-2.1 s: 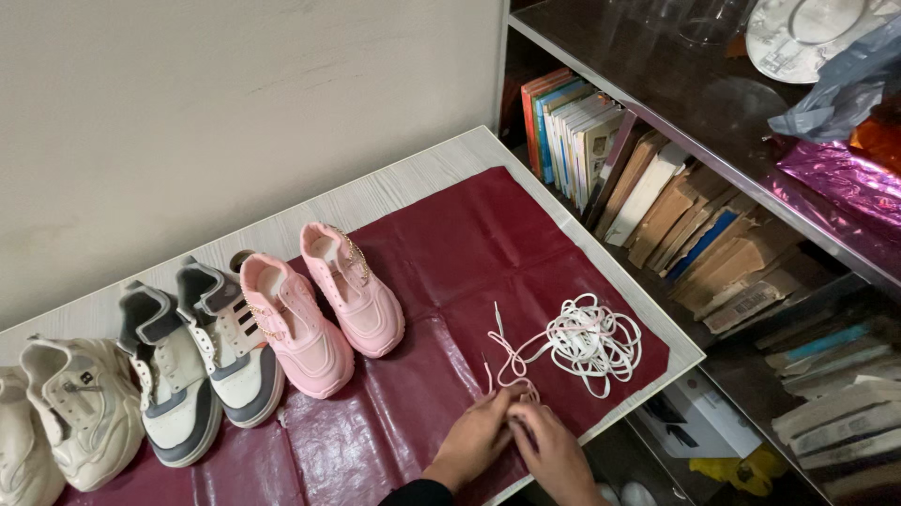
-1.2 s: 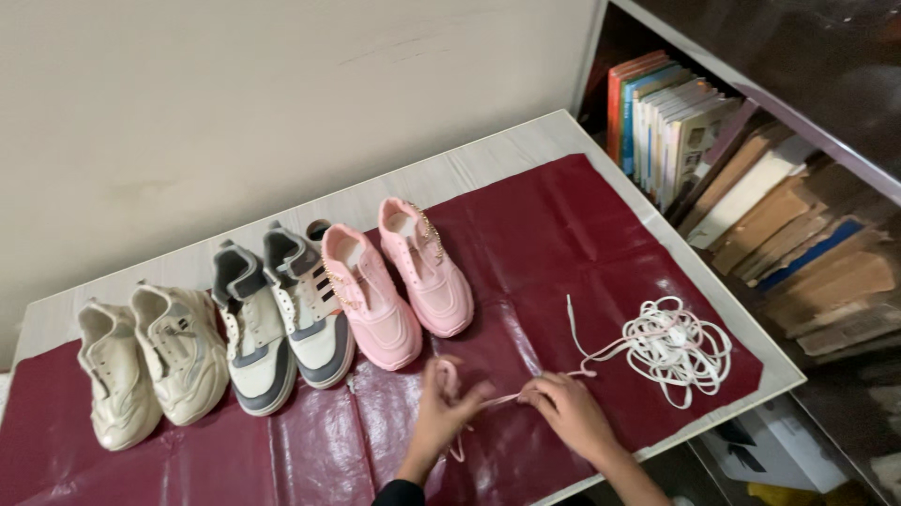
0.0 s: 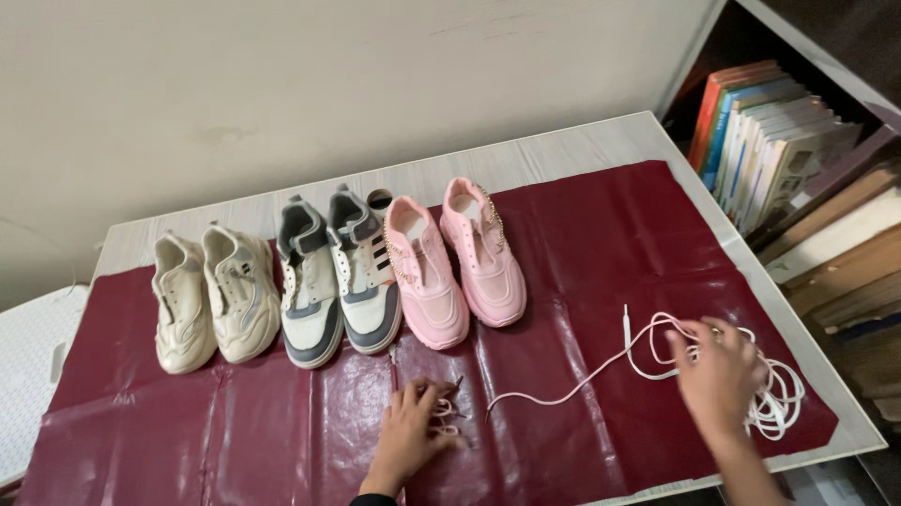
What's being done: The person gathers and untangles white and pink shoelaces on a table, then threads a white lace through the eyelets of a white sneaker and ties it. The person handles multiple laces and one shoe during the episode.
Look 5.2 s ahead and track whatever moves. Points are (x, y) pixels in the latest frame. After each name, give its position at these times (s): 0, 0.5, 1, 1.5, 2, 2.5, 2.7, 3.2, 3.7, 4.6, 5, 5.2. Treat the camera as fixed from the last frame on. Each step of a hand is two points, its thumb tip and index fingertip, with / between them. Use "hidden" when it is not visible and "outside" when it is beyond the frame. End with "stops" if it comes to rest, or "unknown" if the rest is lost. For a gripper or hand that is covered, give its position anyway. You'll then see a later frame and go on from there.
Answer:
pink shoelace: (443, 412) (443, 397) (458, 368) (459, 353) (455, 367) (463, 376) stops
pink shoelace: (633, 346) (633, 341) (633, 341) (633, 341) (633, 341) (601, 355) (602, 370) (637, 369) (637, 366) (584, 394) (564, 395) (552, 402)
left hand: (460, 441)/(442, 381) (446, 405)/(448, 395) (454, 384)/(438, 351) (448, 365)/(428, 331) (445, 381)/(426, 346) (436, 396)/(421, 359) (492, 429)/(506, 379) (564, 450)/(575, 439) (570, 431)/(584, 418) (536, 379)/(541, 376) (546, 446)/(548, 392) (530, 425)/(544, 412)
right hand: (669, 337)/(689, 324) (464, 423)/(462, 376) (461, 359)/(459, 349) (461, 343)/(458, 340) (451, 379)/(457, 347) (516, 397)/(530, 371) (530, 416)/(534, 404) (649, 374)/(648, 358) (656, 359)/(666, 345) (639, 400)/(636, 388) (568, 439)/(571, 384) (556, 423)/(550, 399)

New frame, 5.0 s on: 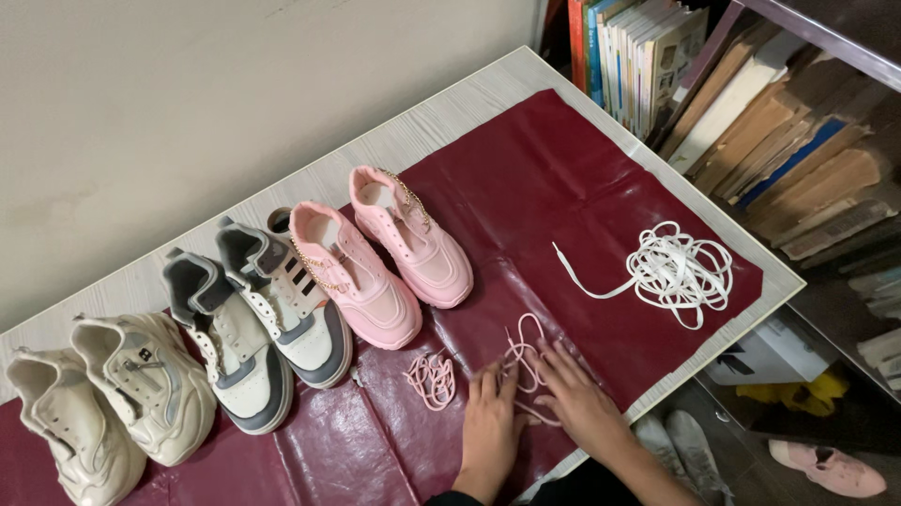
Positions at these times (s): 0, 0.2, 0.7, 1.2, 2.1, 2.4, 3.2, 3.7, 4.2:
pink shoelace: (527, 363) (518, 373) (482, 330) (489, 333) (483, 344) stops
flat white shoelace: (670, 271) (670, 271) (670, 271) (670, 271) (655, 302) (636, 339) (523, 397) (525, 445) (508, 492)
flat white shoelace: (680, 274) (680, 274) (680, 274) (680, 274) (680, 274) (680, 274) (639, 325) (646, 331) (632, 340)
left hand: (525, 419)/(511, 365) (504, 404)/(513, 386) (468, 351)/(465, 325) (485, 382)/(473, 343) (714, 357)/(680, 297) (663, 343)/(662, 319) (509, 394)/(510, 377) (496, 438)/(499, 427) (464, 465)/(474, 451)
right hand: (543, 403)/(530, 350) (527, 393)/(515, 371) (485, 329)/(483, 321) (525, 350)/(519, 321) (697, 328)/(693, 313) (704, 362)/(712, 307) (682, 316)/(676, 311) (691, 297)/(696, 260) (584, 489)/(548, 456)

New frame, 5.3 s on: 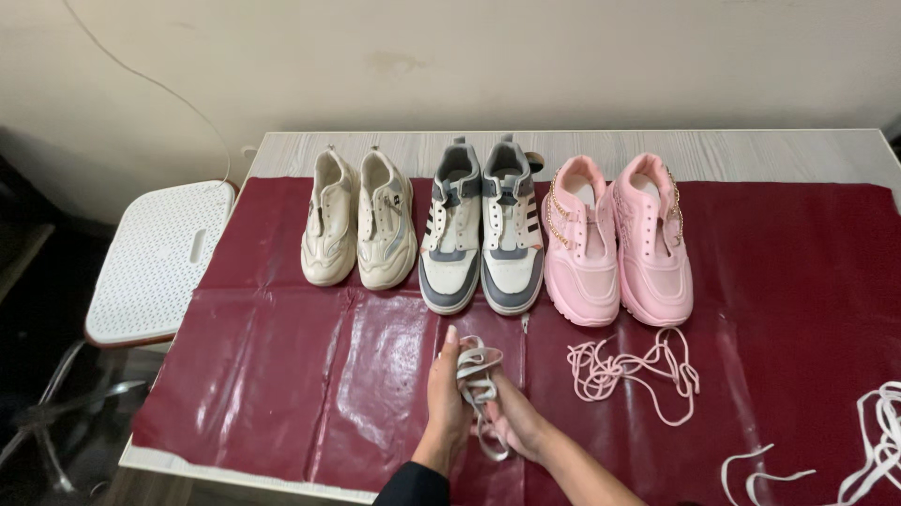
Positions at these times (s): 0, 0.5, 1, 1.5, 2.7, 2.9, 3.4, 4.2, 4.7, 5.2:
flat white shoelace: (479, 382) (505, 332) (494, 344) (499, 339) (489, 343) stops
flat white shoelace: (852, 478) (852, 478) (852, 478) (852, 478) (852, 478) (852, 478) (875, 481) (866, 434) (783, 458) (600, 419)
left hand: (446, 337)/(478, 349) (501, 337)/(493, 325) (493, 378)/(451, 310) (483, 362)/(480, 315) outside/(794, 470) outside/(825, 466) outside (831, 475)/(817, 415) (813, 479)/(808, 467) (615, 403)/(624, 409)
right hand: (490, 364)/(462, 369) (516, 333)/(505, 326) (526, 350)/(541, 315) (519, 363)/(521, 323) outside/(885, 481) outside outside outside (861, 478)/(829, 459) (647, 504)/(634, 446)

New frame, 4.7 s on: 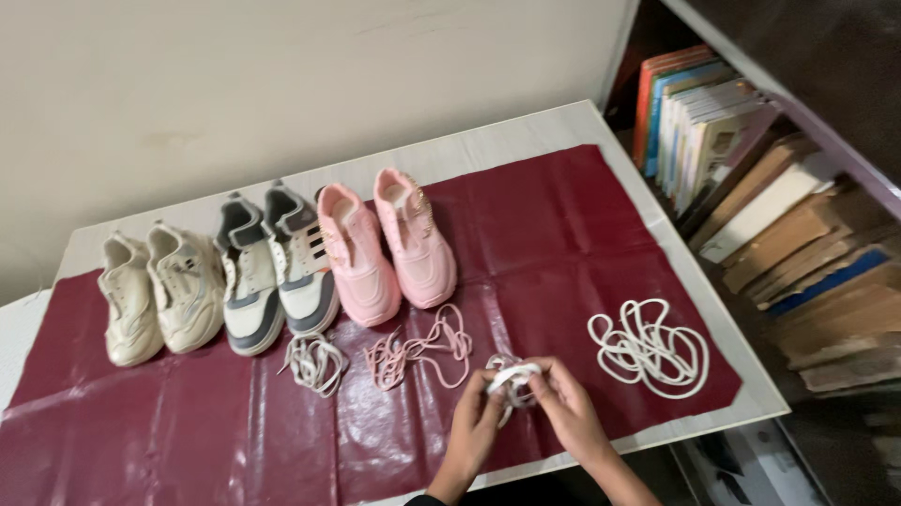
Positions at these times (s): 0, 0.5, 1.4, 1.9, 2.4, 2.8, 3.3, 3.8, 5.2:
flat white shoelace: (512, 381) (374, 392) (308, 368) (314, 363) (323, 366) (302, 370) stops
round off-white shoelace: (646, 346) (646, 346) (646, 346) (646, 346) (646, 346) (646, 346) (646, 346) (646, 346) (586, 358)
round off-white shoelace: (662, 354) (662, 354) (662, 354) (662, 354) (662, 354) (662, 354) (662, 354) (662, 354) (643, 353)
left hand: (506, 388)/(510, 381) (338, 372)/(343, 374) (260, 367)/(271, 353) (268, 363)/(266, 330) (286, 373)/(282, 338) (326, 372)/(324, 335) (423, 383)/(424, 339) (501, 387)/(499, 349) (512, 397)/(516, 399)
right hand: (531, 376)/(520, 370) (404, 450)/(401, 406) (297, 351)/(287, 341) (312, 356)/(305, 326) (327, 363)/(308, 341) (369, 357)/(363, 330) (477, 375)/(483, 338) (575, 390)/(588, 359) (600, 397)/(606, 361)

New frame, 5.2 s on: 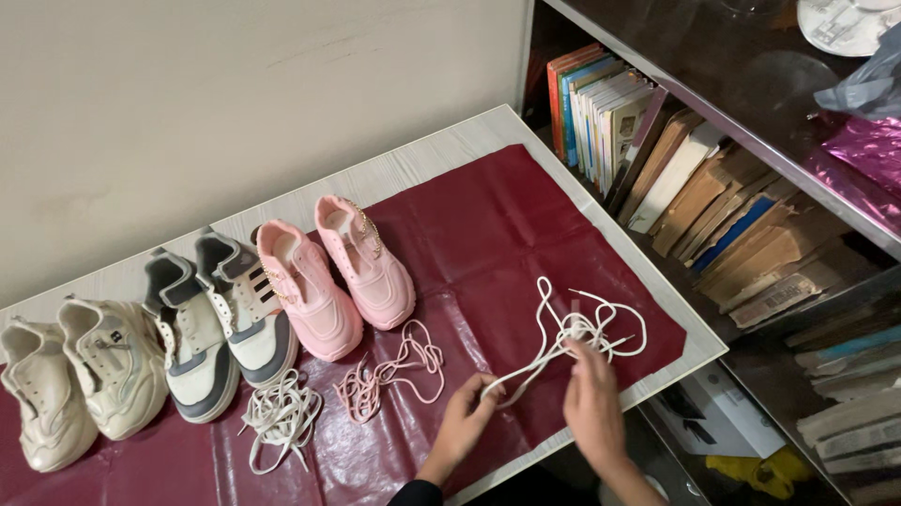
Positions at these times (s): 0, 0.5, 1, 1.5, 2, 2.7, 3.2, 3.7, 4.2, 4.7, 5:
round off-white shoelace: (552, 344) (504, 366) (493, 365) (480, 365) (465, 369) (453, 386) (423, 421) (298, 411) (166, 462) (95, 447) (77, 448)
left hand: (495, 392)/(500, 393) (424, 413)/(425, 406) (421, 439)/(414, 434) (398, 422)/(400, 424) (436, 410)/(424, 391) (431, 408)/(423, 391) (413, 430)/(404, 393) (296, 444)/(300, 443) (105, 491)/(135, 465) (40, 458)/(52, 451) (61, 455)/(41, 447)
right hand: (574, 372)/(572, 337) (578, 375)/(581, 352) (508, 358)/(516, 334) (499, 356)/(512, 319) (479, 380)/(477, 354) (450, 425)/(454, 392) (404, 434)/(398, 421) (276, 412)/(272, 393) (146, 477)/(142, 470) (115, 467)/(121, 449) (135, 461)/(139, 451)

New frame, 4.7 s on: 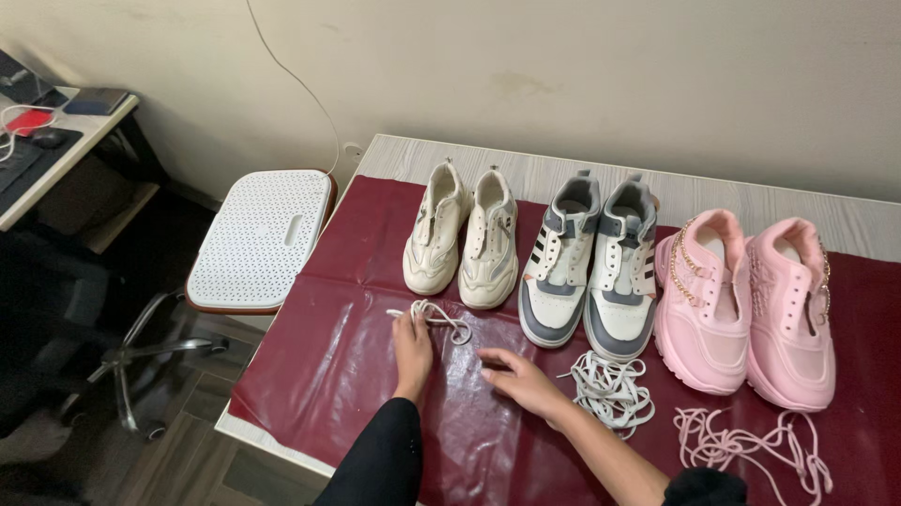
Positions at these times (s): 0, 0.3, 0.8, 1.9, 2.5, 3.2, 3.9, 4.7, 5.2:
round off-white shoelace: outside outside outside outside outside outside outside (457, 480) (425, 428)
left hand: (418, 312)/(419, 308) (437, 323)/(424, 305) (444, 324)/(423, 302) (727, 469)/(728, 420) outside outside outside outside (408, 472)/(395, 456)
right hand: (483, 373)/(478, 352) (491, 374)/(484, 361) (512, 372)/(503, 360) outside/(810, 490) outside outside outside outside (457, 456)/(451, 427)

